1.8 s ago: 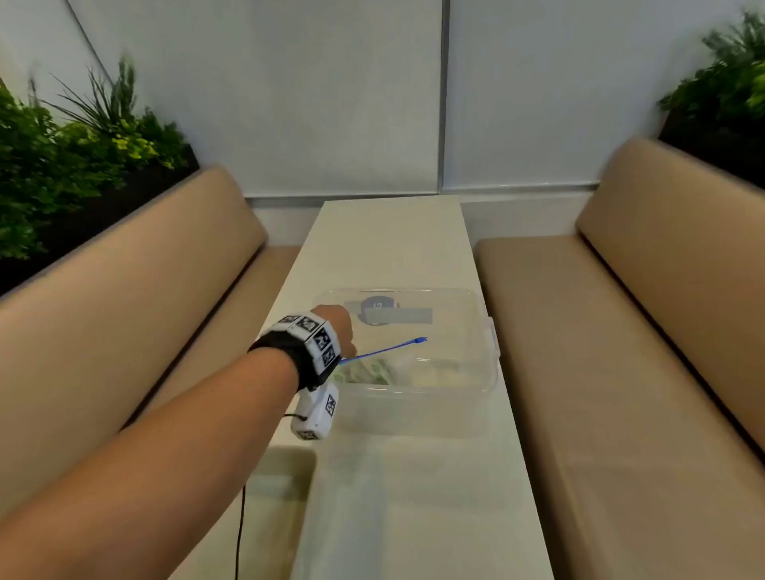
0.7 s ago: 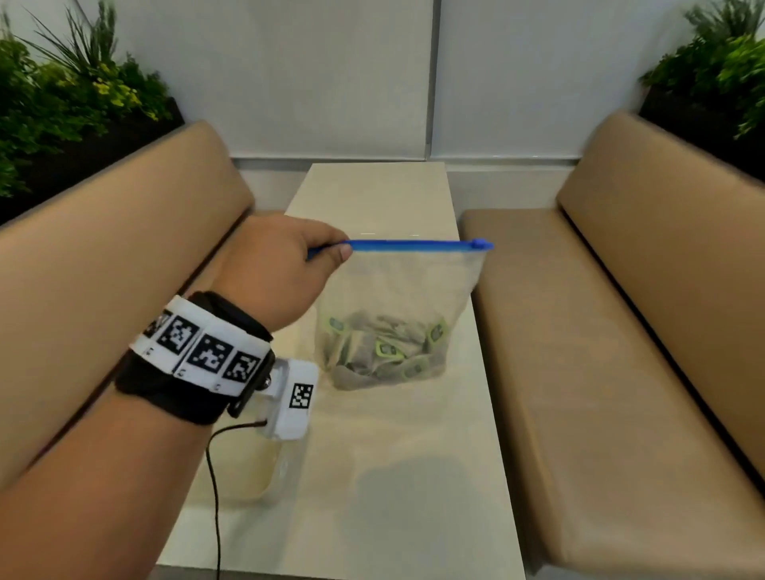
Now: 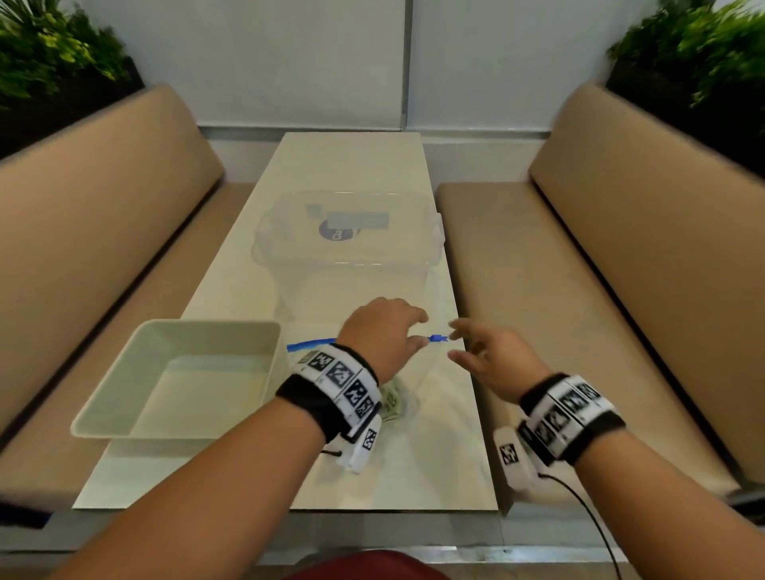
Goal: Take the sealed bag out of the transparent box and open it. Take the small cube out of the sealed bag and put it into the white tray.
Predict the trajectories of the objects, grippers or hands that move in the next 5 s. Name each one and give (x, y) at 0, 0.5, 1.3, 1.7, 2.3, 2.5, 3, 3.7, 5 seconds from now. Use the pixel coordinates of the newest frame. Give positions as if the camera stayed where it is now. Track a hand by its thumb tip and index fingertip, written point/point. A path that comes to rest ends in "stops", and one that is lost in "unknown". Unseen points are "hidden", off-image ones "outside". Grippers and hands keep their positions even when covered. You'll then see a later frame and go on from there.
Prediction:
clear zip bag with blue seal: (388, 385) (394, 390) (389, 383) (386, 370) (367, 377) (360, 368) (354, 381) (367, 391) (374, 390)
left hand: (428, 333)/(427, 314) (423, 328)/(418, 334) (355, 326)/(319, 327) (331, 345)/(353, 343) (336, 356)/(357, 314) (328, 336)/(354, 311) (334, 361)/(344, 333) (343, 392)/(350, 357) (367, 360)/(355, 369)
right hand: (450, 353)/(446, 330) (442, 340)/(442, 348) (408, 343)/(419, 347) (430, 339)/(402, 341) (392, 352)/(369, 324) (389, 346)/(362, 322) (378, 370)/(366, 338) (386, 393)/(379, 364) (378, 377)/(370, 347)

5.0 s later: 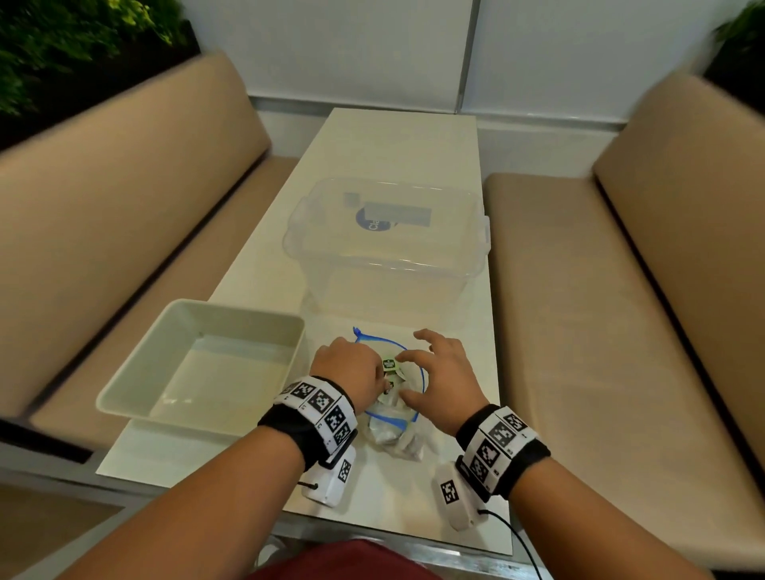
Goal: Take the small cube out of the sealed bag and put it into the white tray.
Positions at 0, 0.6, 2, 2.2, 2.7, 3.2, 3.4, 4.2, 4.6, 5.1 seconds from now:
clear zip bag with blue seal: (393, 407) (372, 377) (372, 377) (372, 377) (372, 377) (372, 377) (372, 377) (372, 377) (372, 377) (369, 384)
small green-labelled cube packet: hidden (382, 362) (271, 310) (272, 338) (296, 362) (258, 351) (258, 351) hidden hidden hidden
small green-labelled cube packet: hidden (405, 352) (325, 304) (309, 322) (306, 351) (286, 313) (277, 312) (281, 362) (292, 366) (290, 365)
left hand: (390, 373)/(376, 379) (387, 345)/(371, 357) (268, 317)/(259, 318) (267, 348)/(256, 348) (293, 371)/(276, 369) (274, 307)/(279, 301) (270, 293)/(272, 294) (270, 369)/(266, 374) (280, 379)/(274, 382) (331, 332)/(332, 332)
right hand: (399, 392)/(395, 358) (408, 353)/(413, 357) (311, 306)/(306, 293) (299, 326)/(300, 320) (295, 354)/(308, 334) (278, 314)/(286, 320) (277, 323)/(278, 324) (297, 356)/(306, 334) (295, 355)/(307, 333) (383, 340)/(377, 335)

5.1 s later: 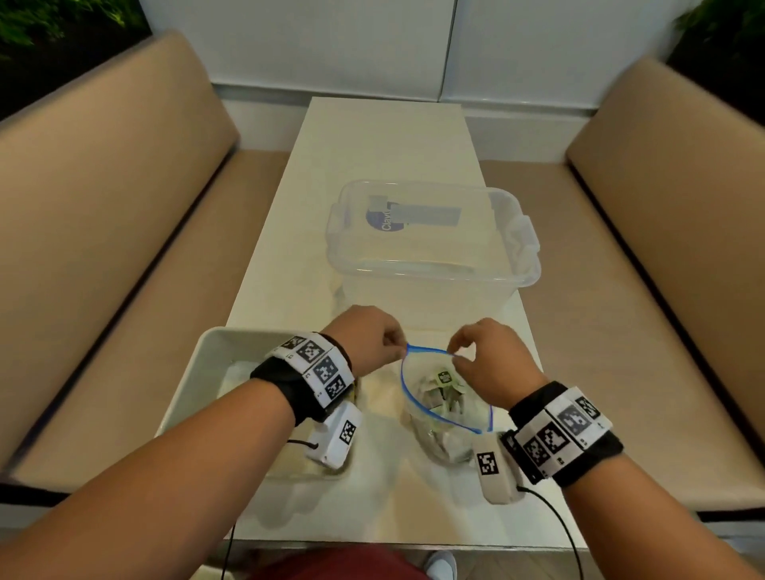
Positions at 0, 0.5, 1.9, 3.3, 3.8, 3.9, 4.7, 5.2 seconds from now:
clear zip bag with blue seal: (443, 401) (481, 423) (442, 403) stops
small green-labelled cube packet: hidden hidden (474, 371) (326, 423) (340, 405) stops
small green-labelled cube packet: hidden hidden (512, 354) (406, 351) (391, 348) (384, 353) (351, 344) (320, 413)
left hand: (402, 352)/(399, 352) (450, 369)/(452, 369) (457, 347)/(459, 345) (325, 407)/(332, 400) (339, 384)/(338, 380) (344, 379)/(343, 367) (333, 328)/(358, 323) (319, 396)/(320, 400)
right hand: (456, 355)/(447, 350) (466, 418)/(467, 375) (513, 363)/(494, 348) (401, 351)/(398, 347) (392, 352)/(391, 361) (385, 350)/(384, 356) (362, 340)/(347, 336) (358, 379)/(362, 355)

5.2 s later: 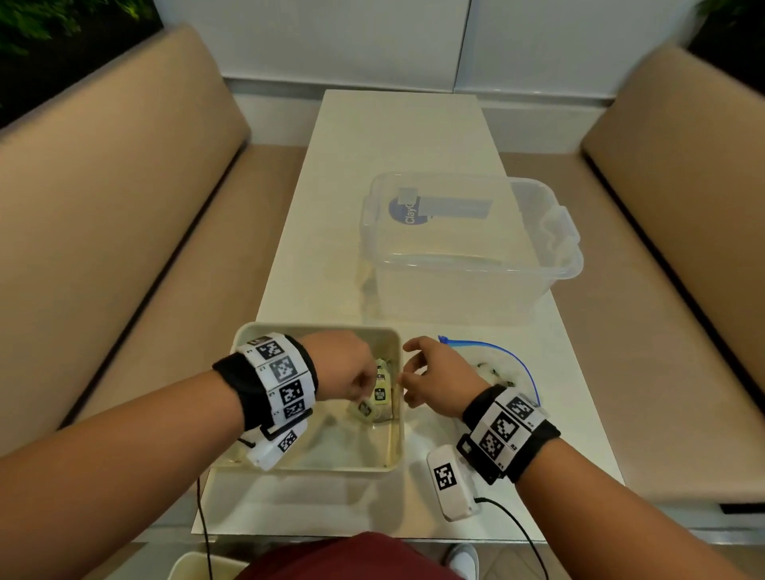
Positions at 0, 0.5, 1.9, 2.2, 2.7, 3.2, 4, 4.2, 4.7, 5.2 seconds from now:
clear zip bag with blue seal: (496, 377) (496, 377) (527, 405) (522, 407) (539, 405) (526, 389) stops
small green-labelled cube packet: (365, 409) (380, 407) hidden hidden hidden hidden hidden hidden hidden (385, 396)
small green-labelled cube packet: hidden hidden hidden hidden hidden hidden hidden (540, 367) (520, 359) (460, 317)
small green-labelled cube packet: hidden hidden hidden hidden hidden (544, 353) (590, 368) (579, 364) (550, 355) hidden
left hand: (363, 392)/(364, 396) (373, 389)/(367, 391) (511, 429)/(501, 373) (510, 432)/(490, 380) (547, 386)/(530, 379) (541, 349)/(542, 348) (538, 397)/(529, 402) (530, 362)/(531, 362) (529, 340)/(522, 336) (447, 318)/(444, 316)
right hand: (401, 374)/(401, 349) (408, 375)/(404, 348) (537, 442)/(535, 376) (533, 441)/(531, 379) (539, 413)/(535, 373) (553, 368)/(548, 350) (593, 358)/(608, 370) (588, 351)/(602, 354) (514, 351)/(518, 358) (461, 321)/(468, 331)

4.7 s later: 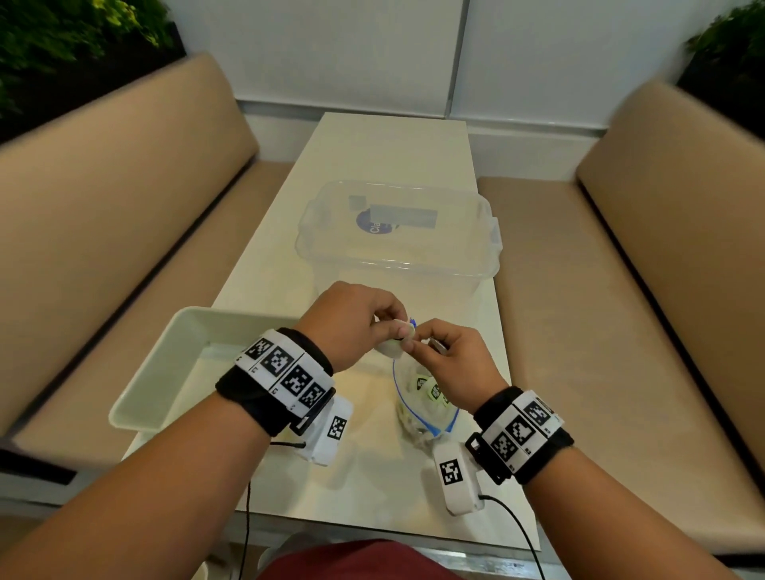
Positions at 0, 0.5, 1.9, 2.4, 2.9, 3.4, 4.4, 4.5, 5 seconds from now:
small green-labelled cube packet: (393, 342) (344, 301) (284, 409) (292, 402) stops
small green-labelled cube packet: (438, 346) hidden (337, 336) (334, 340) (332, 340) (304, 329) (267, 422) (276, 426) (284, 420)
left hand: (408, 327)/(404, 323) (334, 301)/(332, 300) (286, 407)/(287, 396) (282, 410)/(258, 399) (300, 369)/(289, 357) (295, 327)/(311, 315) (272, 414)/(278, 407) (280, 416)/(285, 408) (294, 370)/(291, 366)
right hand: (405, 340)/(408, 347) (357, 308)/(361, 317) (341, 336)/(339, 346) (342, 338)/(341, 347) (344, 344)/(340, 339) (339, 344)/(327, 326) (312, 368)/(325, 344) (313, 369)/(324, 347) (342, 352)/(335, 335)

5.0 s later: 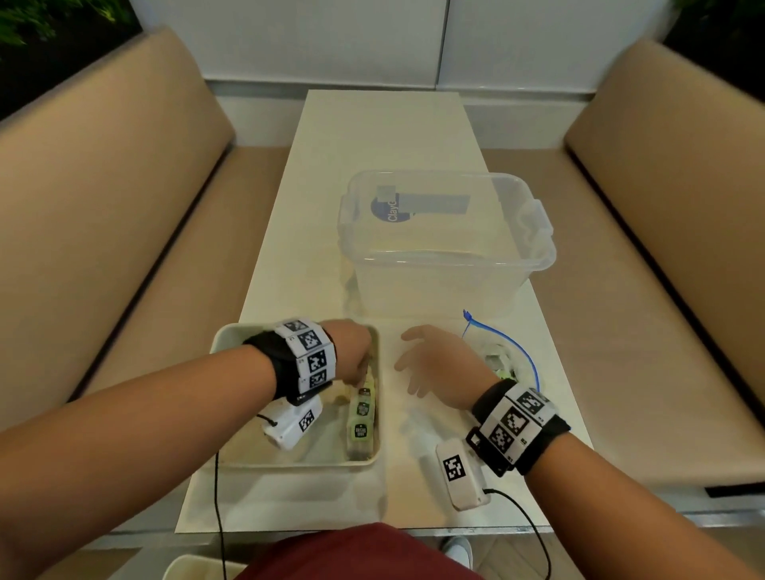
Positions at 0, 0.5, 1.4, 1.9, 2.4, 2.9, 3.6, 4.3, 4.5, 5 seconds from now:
clear zip bag with blue seal: (502, 361) (517, 398) (542, 398) (485, 363) stops
small green-labelled cube packet: hidden hidden hidden hidden hidden (483, 330) (376, 301) (327, 320) (332, 320) (332, 372)
small green-labelled cube packet: hidden hidden hidden (530, 356) (524, 348) (528, 322) (413, 296) (361, 316) (362, 323) (391, 319)
left hand: (359, 381)/(353, 376) (499, 367)/(500, 366) (507, 383)/(501, 369) (532, 358)/(526, 353) (512, 365)/(510, 350) (477, 332)/(480, 315) (374, 302)/(371, 300) (328, 326)/(329, 323) (331, 319)/(331, 315) (327, 370)/(314, 378)
right hand: (413, 359)/(402, 341) (514, 378)/(505, 352) (519, 401)/(510, 362) (523, 362)/(531, 358) (529, 348)/(530, 354) (527, 326)/(530, 329) (400, 304)/(401, 300) (338, 315)/(329, 323) (331, 325)/(332, 327) (379, 314)/(365, 335)

